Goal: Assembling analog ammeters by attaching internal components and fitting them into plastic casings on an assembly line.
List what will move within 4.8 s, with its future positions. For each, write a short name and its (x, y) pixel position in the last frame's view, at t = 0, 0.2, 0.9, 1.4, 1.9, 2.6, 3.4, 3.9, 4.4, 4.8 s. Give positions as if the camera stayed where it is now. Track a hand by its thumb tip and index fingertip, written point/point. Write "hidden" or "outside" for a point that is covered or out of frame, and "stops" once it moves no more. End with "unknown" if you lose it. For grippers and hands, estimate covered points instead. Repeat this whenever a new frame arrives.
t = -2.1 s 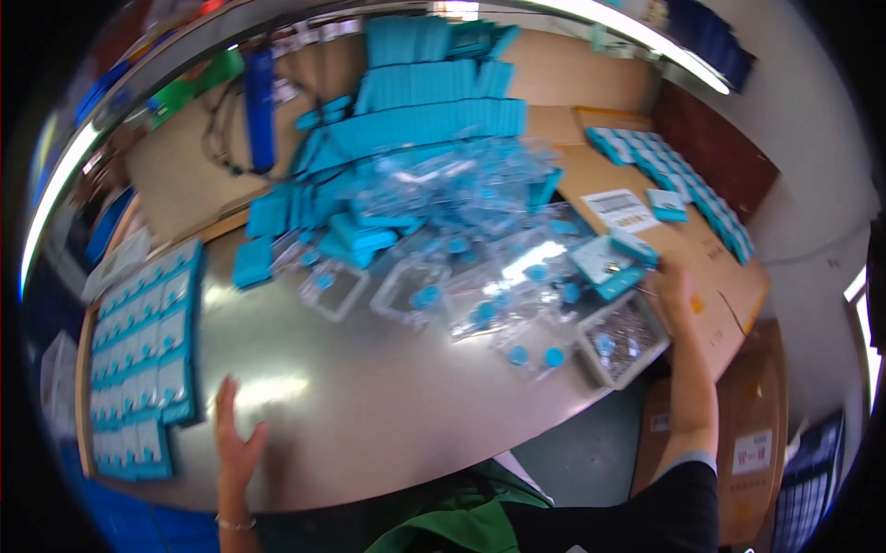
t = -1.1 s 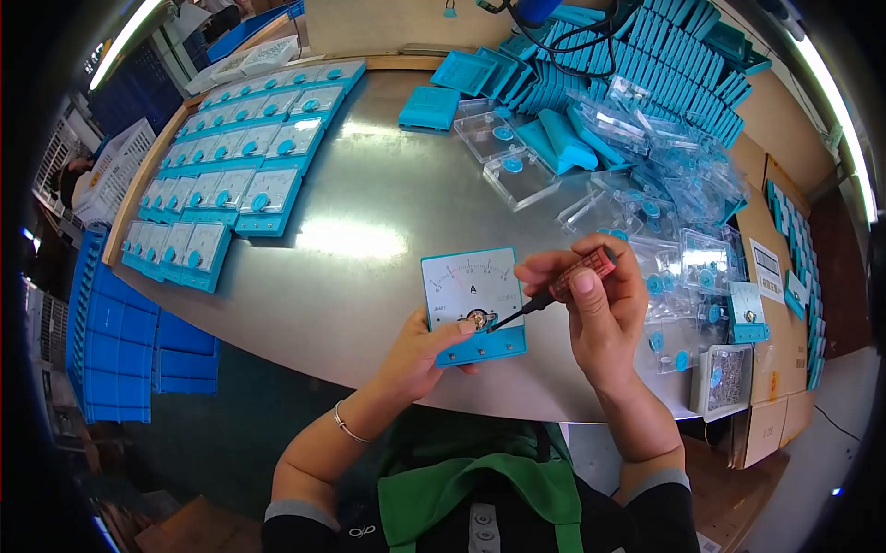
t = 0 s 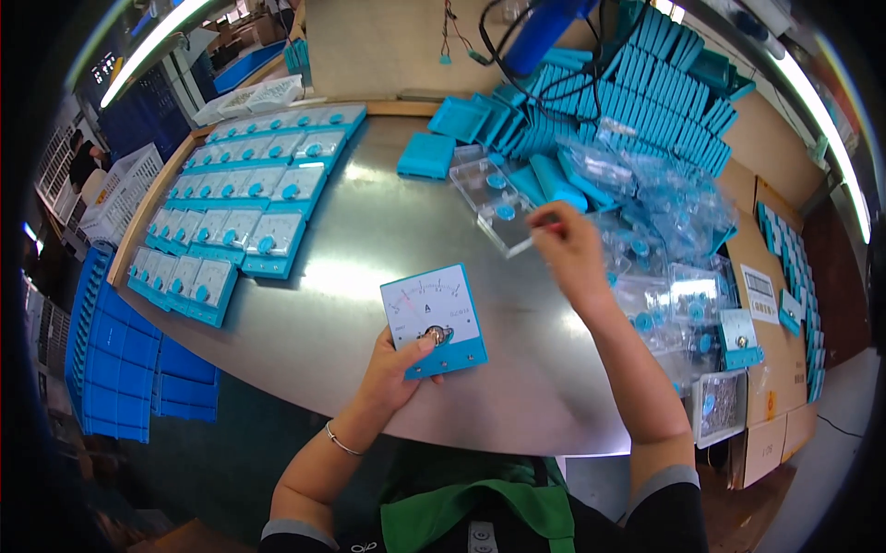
blue analog ammeter: (433, 322) (439, 323) (434, 303) (475, 311) (465, 349) (507, 375) (492, 388) (499, 386) (516, 398) (515, 400)
red-handled screwdriver: (551, 225) (556, 254) (566, 337) (543, 354) (581, 336) (560, 363) (547, 403) (563, 426) hidden hidden
clear cover with blue knob: (509, 225) (517, 223) (504, 350) (509, 357) (537, 321) (511, 361) (495, 377) (501, 377) (518, 387) (516, 389)
left hand: (434, 345)/(437, 320) (431, 346)/(436, 322) (434, 318)/(438, 303) (472, 318)/(476, 308) (429, 347)/(457, 338) (450, 354)/(500, 358) (496, 419)/(502, 379) (486, 415)/(503, 374) (489, 420)/(518, 390) (488, 421)/(517, 395)
right hand: (539, 236)/(537, 220) (492, 226)/(497, 210) (537, 352)/(539, 321) (519, 380)/(514, 344) (540, 364)/(548, 312) (528, 399)/(526, 345) (514, 423)/(514, 370) (548, 395)/(533, 384) (519, 422)/(509, 412) (514, 431)/(509, 417)

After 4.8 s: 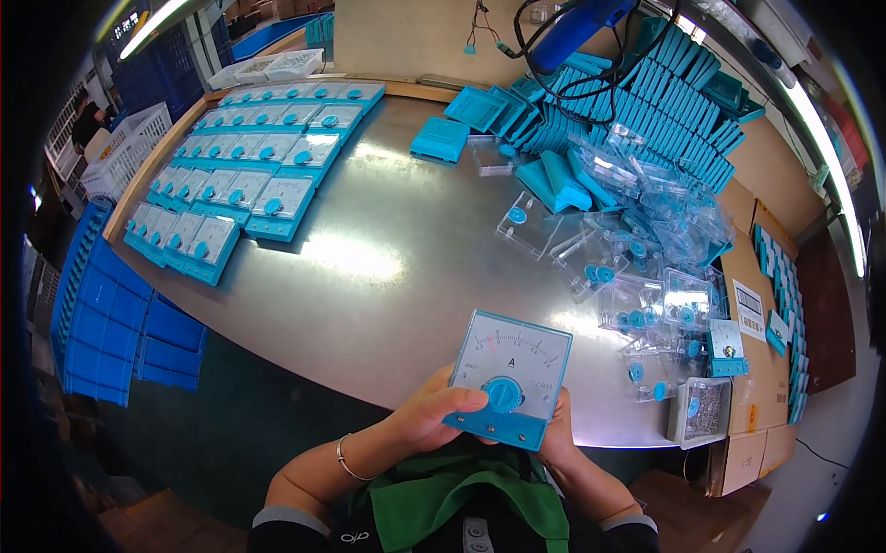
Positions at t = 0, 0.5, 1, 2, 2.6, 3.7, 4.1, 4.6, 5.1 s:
blue analog ammeter: (508, 379) (522, 387) (502, 371) (358, 250) (345, 282) (386, 336) (384, 337) (274, 294) (248, 241)
red-handled screwdriver: hidden hidden hidden hidden (505, 303) (469, 360) (458, 356) (522, 368) hidden
clear cover with blue knob: (511, 368) (525, 376) (504, 360) (333, 243) hidden (367, 334) (366, 336) (271, 288) (250, 237)
blue plastic back casing: (439, 140) (439, 140) (439, 140) (420, 169) (437, 318) (415, 329) (410, 331) (299, 294) hidden
left hand: (483, 395)/(511, 374) (492, 402)/(517, 377) (480, 397)/(502, 367) (354, 244)/(365, 209) (300, 258)/(355, 228) (423, 382)/(387, 289) (420, 380)/(382, 289) (298, 303)/(276, 261) (256, 244)/(244, 213)
right hand: (505, 411)/(500, 396) (507, 420)/(506, 407) (541, 386)/(523, 377) (440, 214)/(437, 190) (448, 336)/(439, 295) (430, 386)/(448, 309) (419, 384)/(444, 312) (486, 375)/(482, 322) (736, 365)/(746, 355)

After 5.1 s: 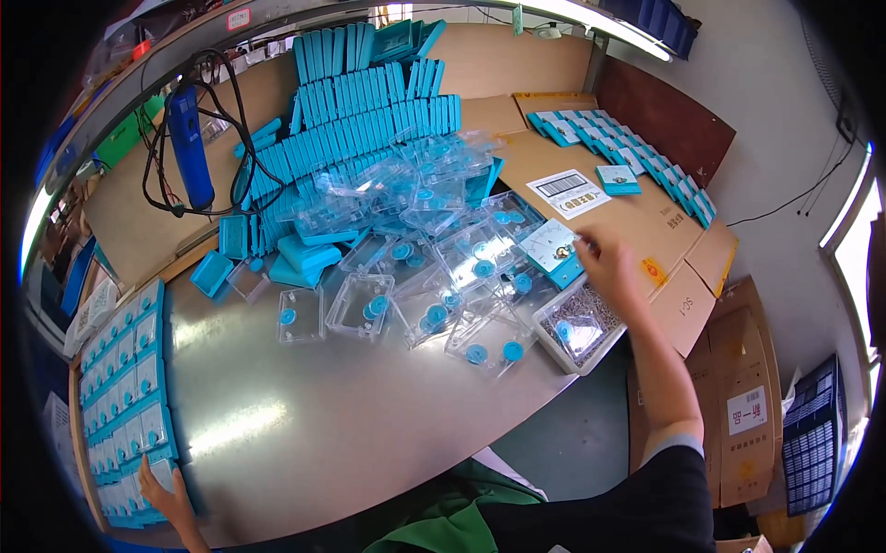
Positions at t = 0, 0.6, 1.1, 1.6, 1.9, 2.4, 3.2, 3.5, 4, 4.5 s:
blue analog ammeter: (556, 253) (470, 263) (294, 450) (325, 452) (334, 450) (330, 453) (296, 458) (272, 472) (259, 467) (268, 464)
red-handled screwdriver: hidden hidden (303, 448) (330, 440) (342, 437) (339, 439) (295, 338) (313, 357) (343, 385) (374, 412)
clear cover with blue knob: (302, 314) (302, 314) (302, 314) (302, 314) (302, 314) (302, 314) (302, 314) (296, 392) (349, 417) (343, 412)
left hand: (169, 479)/(144, 463) (330, 473)/(310, 436) (287, 467)/(288, 445) (320, 470)/(321, 450) (334, 469)/(330, 448) (330, 471)/(324, 452) (305, 475)/(299, 457) (279, 490)/(273, 474) (261, 491)/(254, 474) (270, 482)/(266, 467)
right hand: (566, 258)/(570, 240) (489, 324)/(481, 246) (291, 430)/(283, 416) (328, 420)/(335, 414) (336, 426)/(346, 415) (341, 440)/(337, 413) (290, 351)/(290, 343) (334, 403)/(327, 396) (319, 417)/(306, 412) (371, 438)/(343, 399)

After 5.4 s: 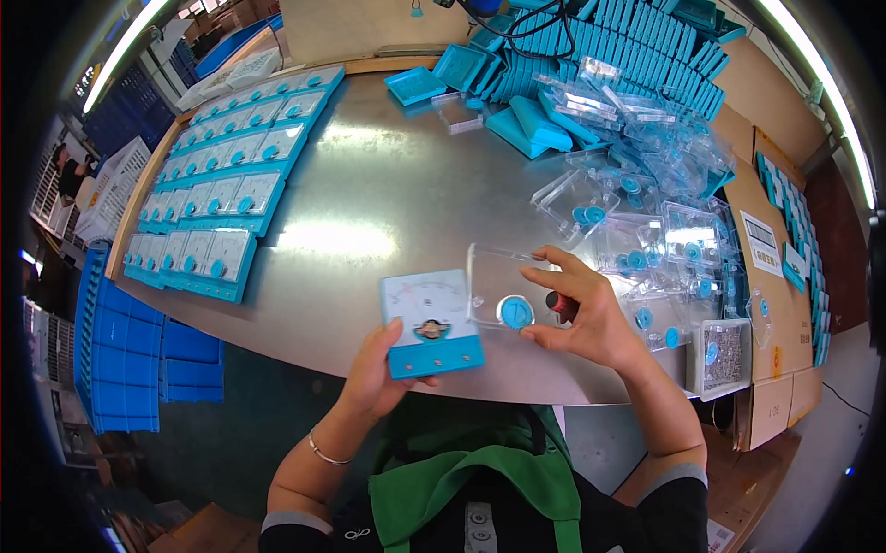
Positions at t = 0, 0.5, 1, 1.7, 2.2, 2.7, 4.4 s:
blue analog ammeter: (431, 324) (479, 332) (472, 332) (493, 347) (498, 354) (503, 355) (374, 252)
red-handled screwdriver: (561, 304) (524, 311) (516, 322) hidden hidden hidden hidden
clear cover with blue knob: (514, 289) (478, 314) (470, 315) (494, 336) (500, 342) (503, 345) (353, 246)
blue plastic back casing: (414, 86) (414, 86) (414, 86) (414, 86) (414, 86) (414, 86) (401, 108)
left hand: (399, 320)/(428, 314) (421, 313)/(472, 317) (417, 313)/(465, 313) (464, 375)/(491, 344) (464, 379)/(495, 351) (475, 390)/(493, 348) (369, 256)/(353, 201)
right hand: (527, 336)/(525, 276) (501, 349)/(490, 291) (490, 359)/(480, 304) (502, 367)/(491, 358) (504, 372)/(492, 350) (508, 351)/(478, 355) (412, 148)/(416, 136)

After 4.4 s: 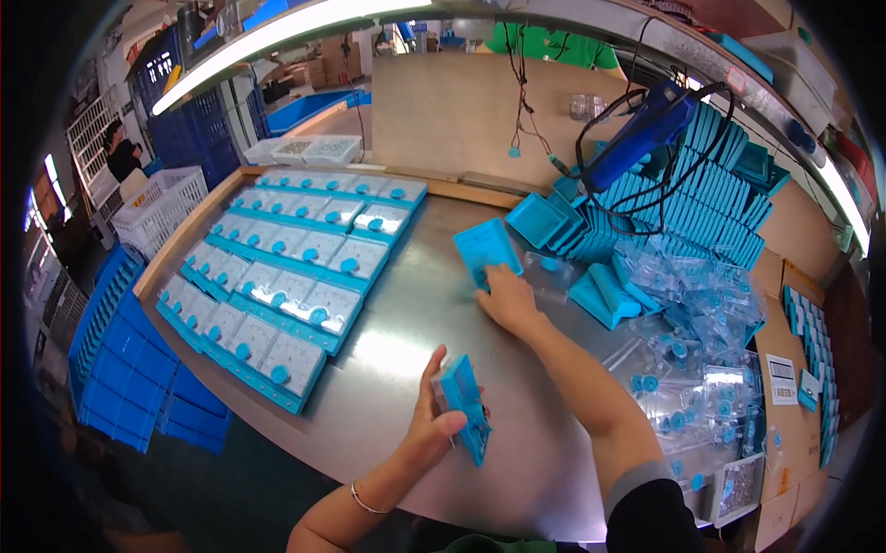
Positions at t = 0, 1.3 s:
blue analog ammeter: (464, 409) (488, 467)
clear cover with blue knob: (444, 400) (471, 462)
blue plastic back casing: (487, 252) (524, 483)
left hand: (468, 420)/(442, 349) (502, 505)/(477, 421)
right hand: (490, 294)/(494, 281) (519, 524)/(537, 451)

